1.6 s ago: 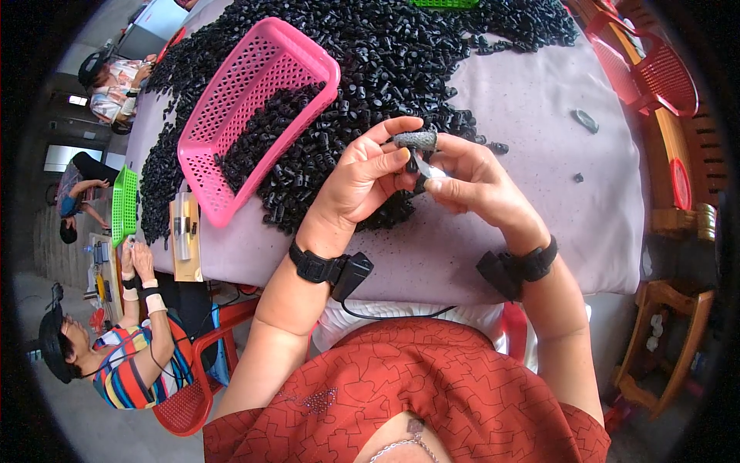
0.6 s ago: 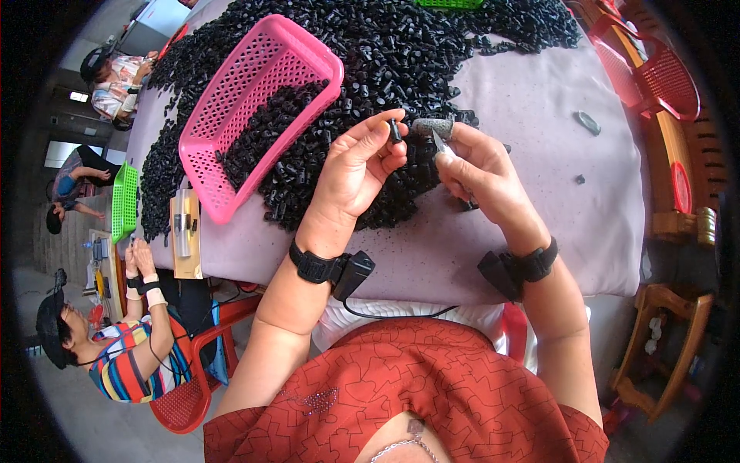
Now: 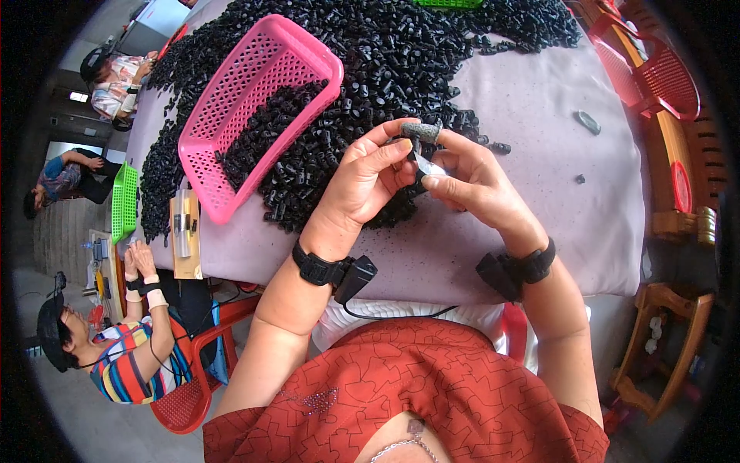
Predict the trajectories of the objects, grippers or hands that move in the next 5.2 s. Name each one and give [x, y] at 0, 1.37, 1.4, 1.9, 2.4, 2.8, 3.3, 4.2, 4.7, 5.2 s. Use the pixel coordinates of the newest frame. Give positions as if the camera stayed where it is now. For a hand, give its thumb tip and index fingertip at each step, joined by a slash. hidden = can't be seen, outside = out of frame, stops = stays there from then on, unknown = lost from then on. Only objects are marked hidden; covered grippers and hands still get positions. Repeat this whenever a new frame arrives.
small black plastic part: [414, 149] [414, 156] [414, 156] [415, 159] [416, 160] [416, 162] [418, 163] [420, 161] [365, 115] [298, 96]
left hand: [403, 142]/[413, 121] [404, 147]/[420, 122] [404, 147]/[421, 122] [405, 148]/[424, 125] [408, 151]/[426, 127] [408, 151]/[425, 126] [410, 152]/[426, 127] [410, 151]/[429, 127] [350, 116]/[358, 98] [288, 106]/[284, 88]
right hand: [426, 177]/[413, 133] [431, 177]/[410, 148] [430, 177]/[410, 148] [431, 176]/[412, 154] [431, 177]/[412, 151] [430, 178]/[411, 151] [431, 179]/[412, 150] [432, 181]/[410, 145] stops

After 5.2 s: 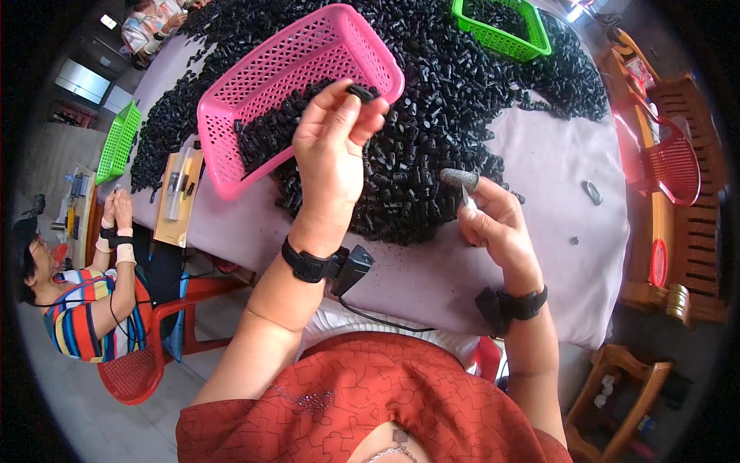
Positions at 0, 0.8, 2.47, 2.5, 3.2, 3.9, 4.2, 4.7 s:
small trimming knife: [469, 204] [462, 197] [480, 190] [480, 190] [465, 201] stops
small black plastic part: hidden hidden [457, 188] [457, 188] [443, 169] [450, 181] [450, 186] [448, 180]
left hand: [349, 100]/[349, 80] [430, 192]/[436, 169] [452, 193]/[459, 180] [452, 192]/[458, 179] [434, 164]/[439, 156] [439, 171]/[444, 168] [442, 175]/[448, 172] [440, 172]/[446, 159]
right hand: [462, 209]/[449, 175] [459, 206]/[443, 188] [476, 188]/[465, 179] [477, 187]/[465, 177] [460, 207]/[457, 164] [454, 208]/[451, 169] stops

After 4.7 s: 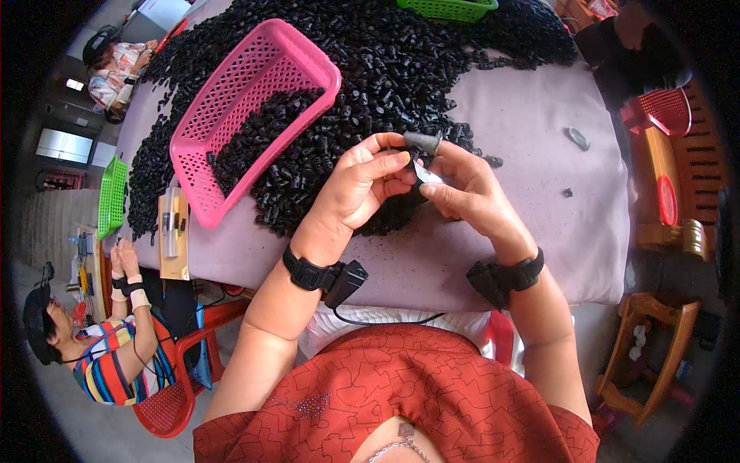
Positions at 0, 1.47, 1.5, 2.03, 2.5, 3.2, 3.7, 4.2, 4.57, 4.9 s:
small black plastic part: [412, 160] [410, 163] [410, 163] [411, 167] [411, 168] [391, 138] [312, 95] hidden hidden hidden
left hand: [400, 154]/[406, 139] [400, 152]/[410, 137] [401, 153]/[411, 137] [404, 157]/[413, 139] [404, 158]/[413, 138] [381, 136]/[380, 120] [316, 109]/[310, 96] [396, 163]/[397, 140] [400, 164]/[395, 150] [395, 149]/[390, 142]
right hand: [422, 187]/[414, 147] [422, 190]/[410, 150] [422, 190]/[410, 151] [424, 186]/[410, 163] [426, 191]/[408, 163] [433, 181]/[416, 145] [426, 180]/[410, 155] [426, 178]/[412, 163] stops

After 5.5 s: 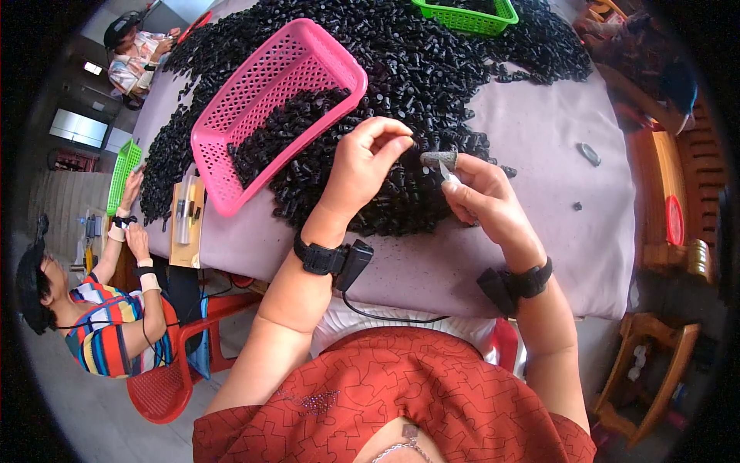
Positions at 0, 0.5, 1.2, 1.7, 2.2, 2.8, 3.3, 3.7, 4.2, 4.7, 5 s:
small trimming knife: [450, 178] [453, 173] [464, 164] stops
small black plastic part: [414, 144] [431, 158] [448, 175] stops
left hand: [409, 143]/[409, 136] [426, 160]/[432, 153] [439, 176]/[442, 166] [437, 172]/[443, 166] [441, 174]/[446, 165] [438, 173]/[449, 172] [439, 178]/[450, 174] [429, 168]/[441, 158] [442, 184]/[450, 154] [439, 183]/[445, 168] [433, 173]/[439, 161]
right hand: [444, 180]/[433, 172] [446, 175]/[443, 177] [455, 167]/[457, 169] [452, 168]/[456, 170] [452, 170]/[451, 169] [453, 167]/[452, 166] [452, 168]/[450, 164] [453, 166]/[452, 163] [450, 172]/[451, 160] [448, 177]/[450, 165] [455, 167]/[449, 162]

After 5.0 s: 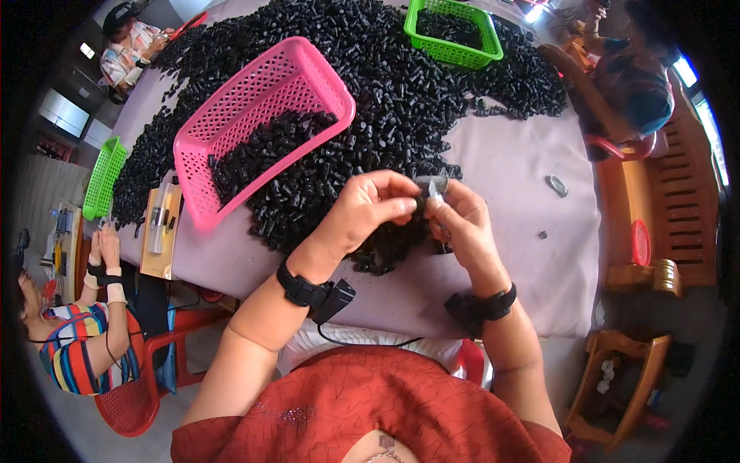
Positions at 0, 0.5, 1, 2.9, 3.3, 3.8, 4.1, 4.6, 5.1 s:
small trimming knife: [436, 198] [417, 214] [419, 212] [427, 201] [435, 196] [431, 197] [430, 198] [422, 206] [423, 206]
small black plastic part: [420, 203] [407, 193] [407, 192] [397, 183] [399, 188] [400, 183] [401, 189] [407, 192] [409, 198]
left hand: [408, 202]/[415, 191] [398, 184]/[403, 176] [399, 185]/[400, 173] [392, 177]/[404, 166] [393, 178]/[401, 171] [398, 185]/[408, 172] [394, 178]/[407, 171] [399, 185]/[408, 171] [403, 191]/[411, 171]
right hand: [430, 197]/[424, 193] [414, 222]/[409, 184] [414, 221]/[410, 184] [420, 209]/[411, 188] [426, 199]/[421, 188] [424, 203]/[419, 194] [423, 204]/[416, 191] [416, 214]/[410, 189] [417, 217]/[410, 185]

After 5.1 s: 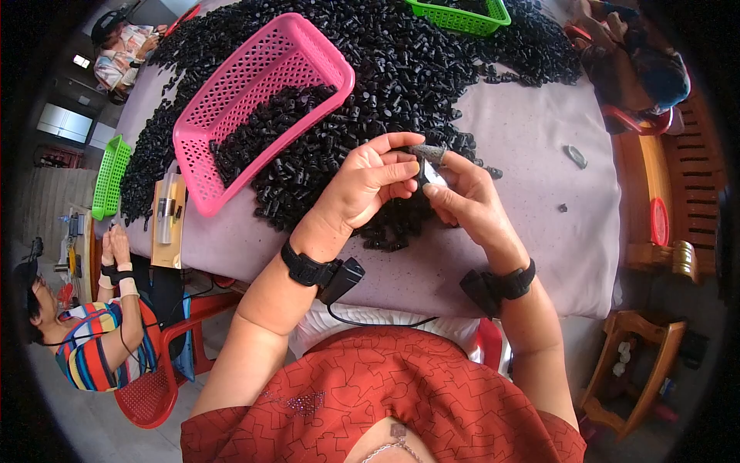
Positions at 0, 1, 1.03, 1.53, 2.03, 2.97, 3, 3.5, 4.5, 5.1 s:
small black plastic part: [419, 169] [419, 172] [419, 172] [363, 116] [342, 108] hidden hidden hidden hidden hidden
left hand: [411, 161]/[420, 140] [413, 164]/[424, 138] [413, 163]/[424, 138] [348, 114]/[361, 100] [329, 107]/[344, 100] [258, 90]/[318, 67] [258, 91]/[317, 68] [272, 92]/[306, 70] [392, 182]/[394, 160] [399, 181]/[403, 167]
right hand: [427, 189]/[419, 156] [425, 187]/[415, 156] [424, 187]/[415, 156] [427, 183]/[418, 165] [428, 184]/[417, 164] [429, 185]/[417, 163] [430, 186]/[418, 163] [428, 187]/[415, 168] [427, 186]/[422, 179] [426, 186]/[417, 178]

